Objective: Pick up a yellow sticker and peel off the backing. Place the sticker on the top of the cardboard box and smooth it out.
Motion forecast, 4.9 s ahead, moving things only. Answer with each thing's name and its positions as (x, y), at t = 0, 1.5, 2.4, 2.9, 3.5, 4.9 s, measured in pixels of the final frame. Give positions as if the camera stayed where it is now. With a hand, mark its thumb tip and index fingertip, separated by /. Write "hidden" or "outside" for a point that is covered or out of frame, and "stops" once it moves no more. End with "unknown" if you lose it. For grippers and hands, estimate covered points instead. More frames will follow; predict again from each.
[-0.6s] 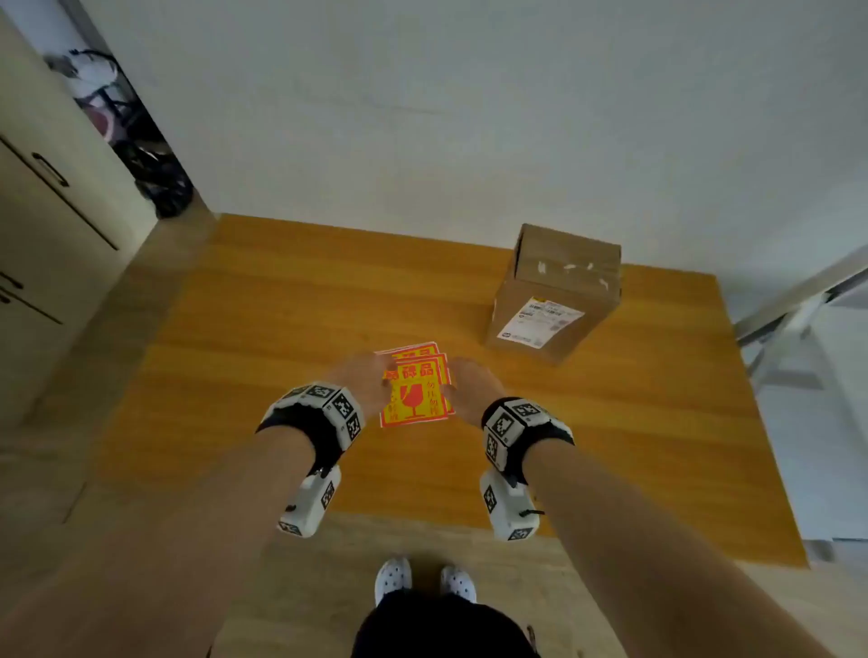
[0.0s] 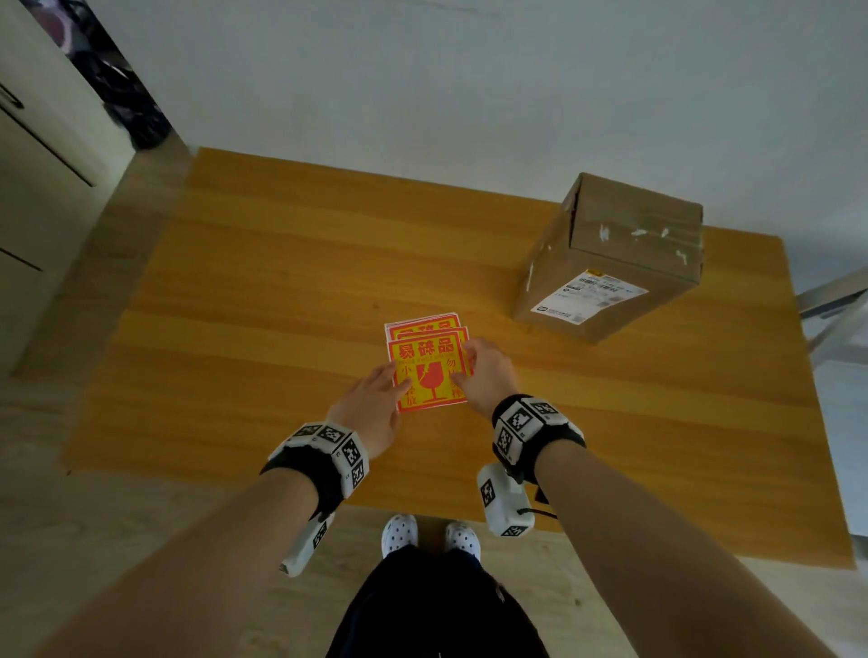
yellow fragile sticker: (430, 370) (444, 333) (433, 314) (441, 324) (472, 315) (534, 256)
left hand: (400, 406)/(413, 369) (409, 341)/(415, 347) (430, 281)/(437, 296) (441, 291)/(443, 297) (381, 336)/(386, 337) (517, 254)/(513, 283)
right hand: (450, 373)/(461, 346) (474, 330)/(490, 310) (442, 301)/(434, 303) (453, 308)/(446, 307) (502, 305)/(497, 312) (515, 293)/(508, 281)

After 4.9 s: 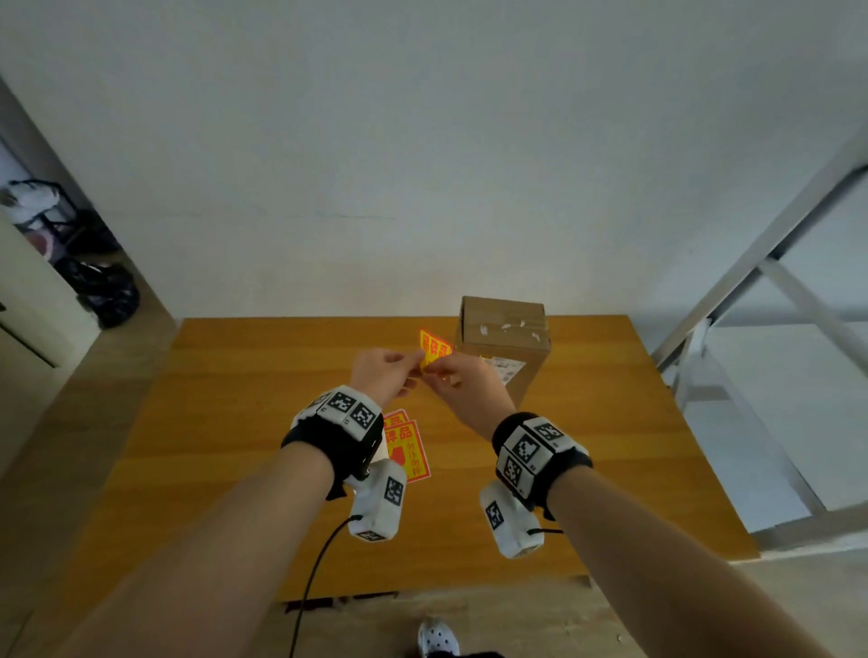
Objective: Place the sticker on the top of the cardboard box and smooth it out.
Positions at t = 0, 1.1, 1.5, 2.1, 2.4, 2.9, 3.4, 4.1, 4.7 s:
yellow fragile sticker: (434, 349) (479, 317) (506, 301) (504, 321) stops
left hand: (424, 350)/(425, 367) (450, 311)/(450, 313) (475, 305)/(463, 300) (480, 320)/(450, 304) (480, 315)/(452, 304) (482, 315)/(461, 302) (495, 304)/(484, 291) (503, 336)/(498, 301) (496, 341)/(493, 304)
right hand: (426, 373)/(423, 368) (511, 322)/(511, 319) (539, 304)/(539, 303) (533, 321)/(543, 316) (534, 317)/(542, 313) (534, 322)/(542, 315) (530, 305)/(534, 294) (511, 334)/(513, 301) (511, 346)/(509, 311)

